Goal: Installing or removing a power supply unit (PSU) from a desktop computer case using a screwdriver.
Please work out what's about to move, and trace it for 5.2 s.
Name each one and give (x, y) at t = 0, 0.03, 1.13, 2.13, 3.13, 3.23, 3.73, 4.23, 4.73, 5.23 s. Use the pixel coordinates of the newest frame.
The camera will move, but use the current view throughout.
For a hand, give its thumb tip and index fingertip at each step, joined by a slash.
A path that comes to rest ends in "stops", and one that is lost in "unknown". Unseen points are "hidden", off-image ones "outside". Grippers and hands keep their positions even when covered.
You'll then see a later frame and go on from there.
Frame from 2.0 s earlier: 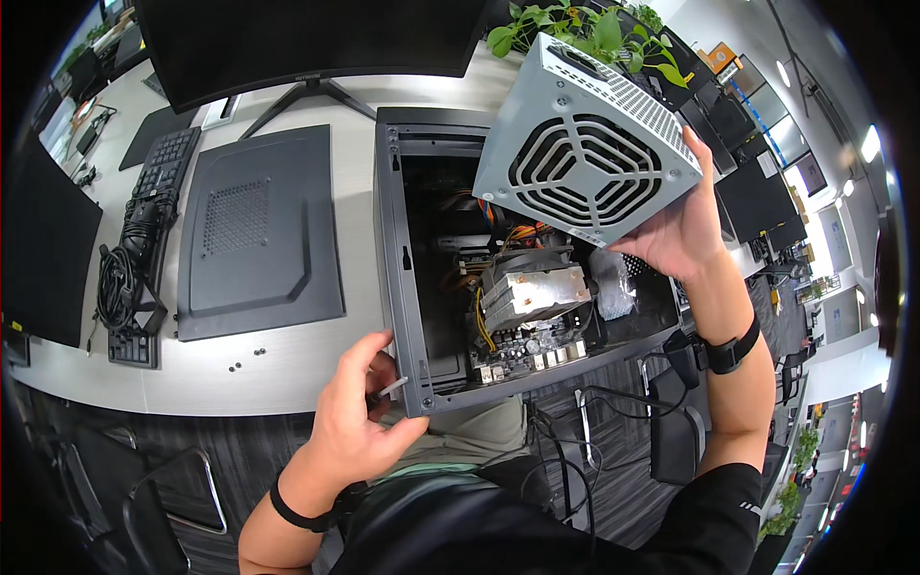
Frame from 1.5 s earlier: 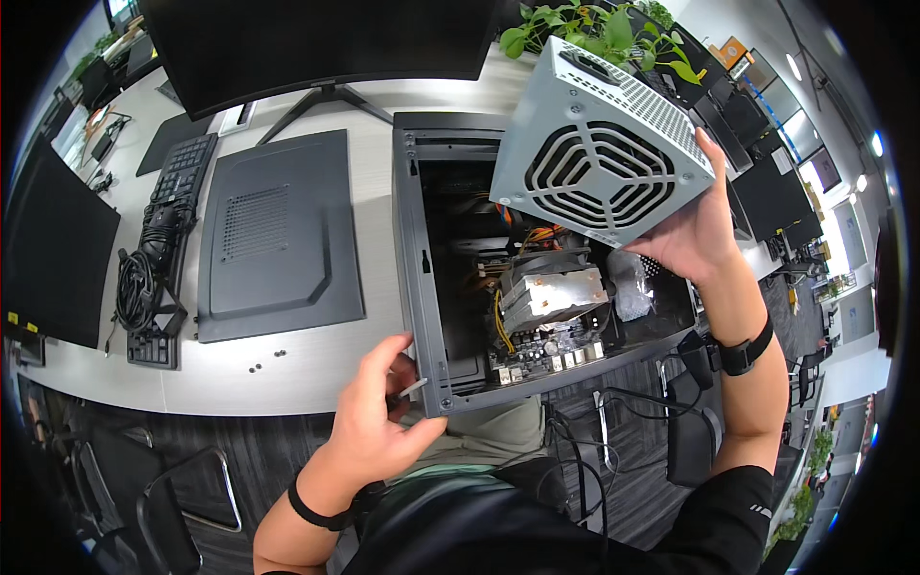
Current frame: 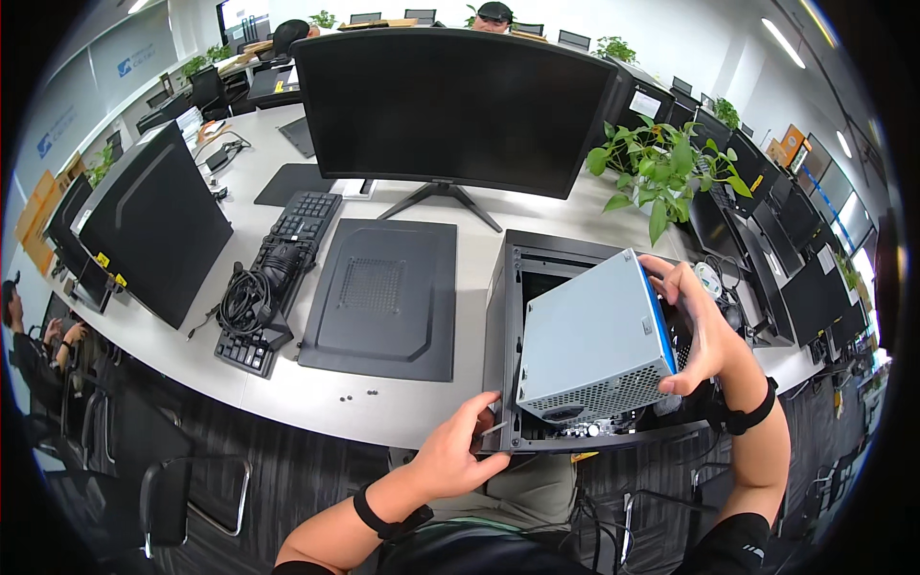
grey power supply with blue label: (597, 338) (596, 338) (589, 337) (553, 364) (553, 371) (554, 371) (555, 375) (553, 368) (546, 372) (546, 351)
screwdriver: (490, 430) (490, 430) (493, 426) (489, 426) (490, 430) (494, 429) (507, 430) (519, 431) (502, 440) (506, 439)
left hand: (501, 455)/(493, 394) (502, 455)/(493, 394) (505, 455)/(495, 393) (500, 453)/(492, 393) (503, 457)/(492, 385) (504, 454)/(508, 383) (498, 461)/(534, 409) (496, 459)/(528, 397) (492, 460)/(510, 396) (493, 455)/(525, 399)
right hand: (662, 387)/(669, 294) (661, 390)/(670, 296) (646, 393)/(651, 300) (563, 418)/(567, 348) (565, 426)/(543, 334) (567, 426)/(539, 332) (560, 425)/(541, 341) (547, 408)/(539, 334) (556, 422)/(534, 328) (550, 398)/(539, 298)

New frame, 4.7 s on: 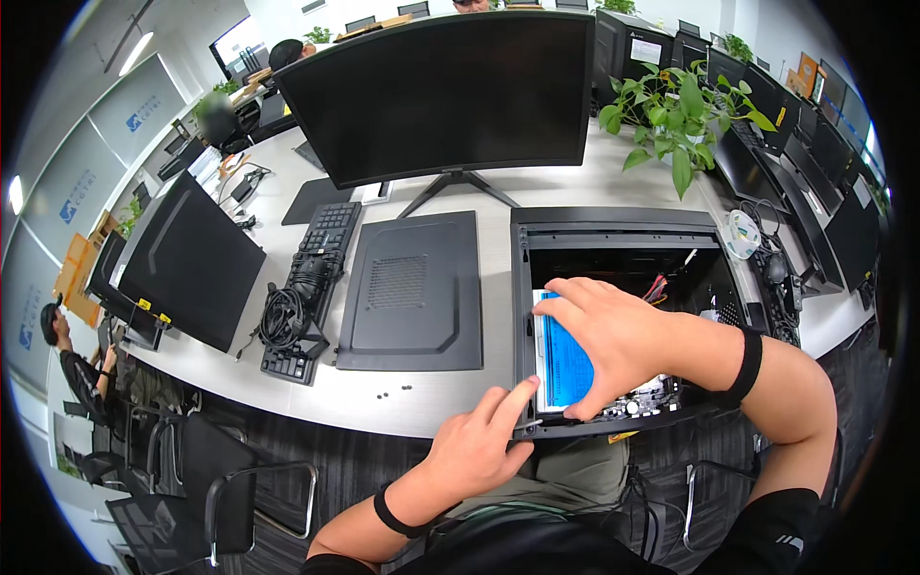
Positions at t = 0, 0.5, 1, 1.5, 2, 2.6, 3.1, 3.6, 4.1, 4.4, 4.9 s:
grey power supply with blue label: (565, 352) (563, 330) (565, 331) (564, 330) (569, 319) (566, 323) (566, 323) (566, 316) stops
screwdriver: (526, 425) (530, 425) (534, 423) (539, 428) (529, 427) (538, 430) (546, 429) (542, 431) (550, 429) stops
left hand: (520, 447)/(529, 381) (520, 442)/(544, 383) (520, 443)/(544, 383) (518, 447)/(543, 382) (520, 446)/(535, 375) (524, 453)/(541, 374) stops
right hand: (579, 404)/(547, 307) (573, 379)/(550, 275) (575, 384)/(550, 282) (575, 385)/(548, 280) (574, 367)/(556, 263) (583, 370)/(554, 274) (579, 373)/(552, 273) (582, 363)/(552, 270) (586, 358)/(555, 276) (573, 363)/(558, 300) (571, 365)/(552, 302)

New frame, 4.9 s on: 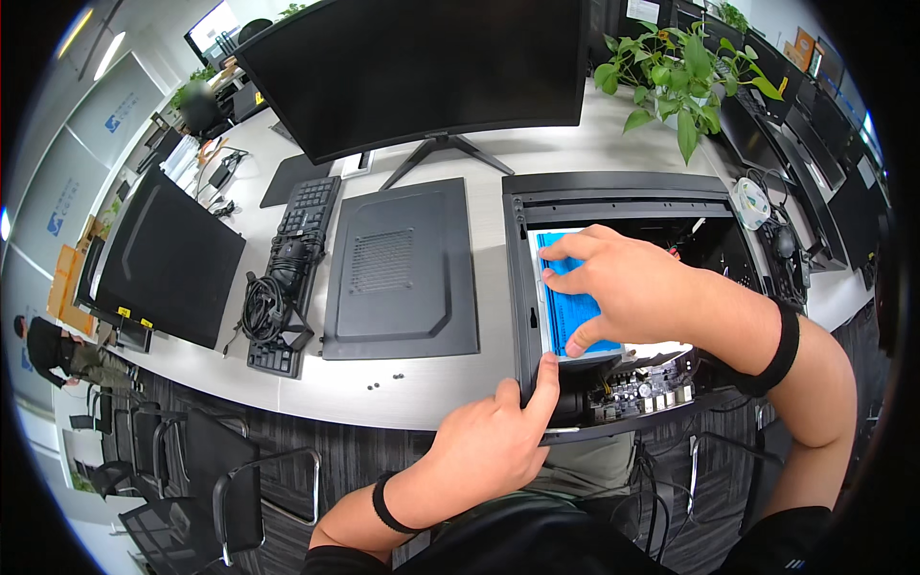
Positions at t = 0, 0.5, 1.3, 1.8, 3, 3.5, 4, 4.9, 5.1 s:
grey power supply with blue label: (575, 296) (568, 309) (570, 345) (572, 352) (572, 344) (571, 346) (564, 345) stops
screwdriver: (558, 431) (551, 425) (522, 432) (513, 424) (523, 396) (521, 396) (514, 383) (512, 394) (507, 388)
left hand: (534, 450)/(545, 356) (536, 447)/(518, 345) (544, 446)/(506, 348) (541, 439)/(507, 344) (533, 421)/(527, 353) (537, 417)/(530, 351) (533, 408)/(522, 343) (521, 414)/(527, 342) (513, 409)/(523, 337)
right hand: (579, 352)/(555, 281) (566, 369)/(556, 260) (592, 388)/(557, 267) (583, 398)/(564, 276) (585, 376)/(582, 266) (571, 372)/(573, 270) (592, 399)/(572, 277) (587, 391)/(566, 263) (592, 386)/(563, 261)

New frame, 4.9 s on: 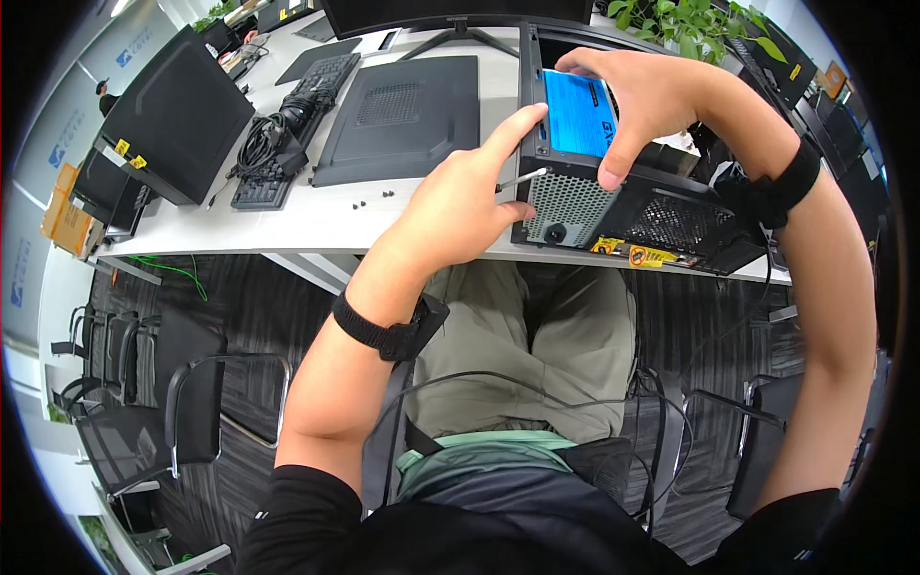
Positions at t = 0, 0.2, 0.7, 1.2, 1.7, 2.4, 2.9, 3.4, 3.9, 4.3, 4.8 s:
grey power supply with blue label: (576, 135) (574, 135) (566, 112) (568, 111) (568, 110) (559, 115) (559, 112) (557, 109) (545, 102) stops
screwdriver: (520, 178) (514, 178) (437, 198) (316, 180) (345, 206) (360, 216) (438, 166) (466, 162) (472, 152) (478, 149) (481, 141)
left hand: (529, 215)/(539, 107) (519, 216)/(534, 113) (467, 238)/(458, 203) (322, 210)/(321, 202) (362, 212)/(353, 200) (391, 207)/(387, 200) (492, 149)/(484, 142) (505, 141)/(500, 133) (500, 129)/(495, 123) stops
right hand: (604, 179)/(575, 69) (610, 175)/(572, 73) (596, 158)/(569, 67) (600, 159)/(576, 63) (608, 158)/(581, 64) (593, 162)/(574, 68) (588, 159)/(572, 69) (583, 148)/(571, 62) (563, 139)/(563, 57) stops

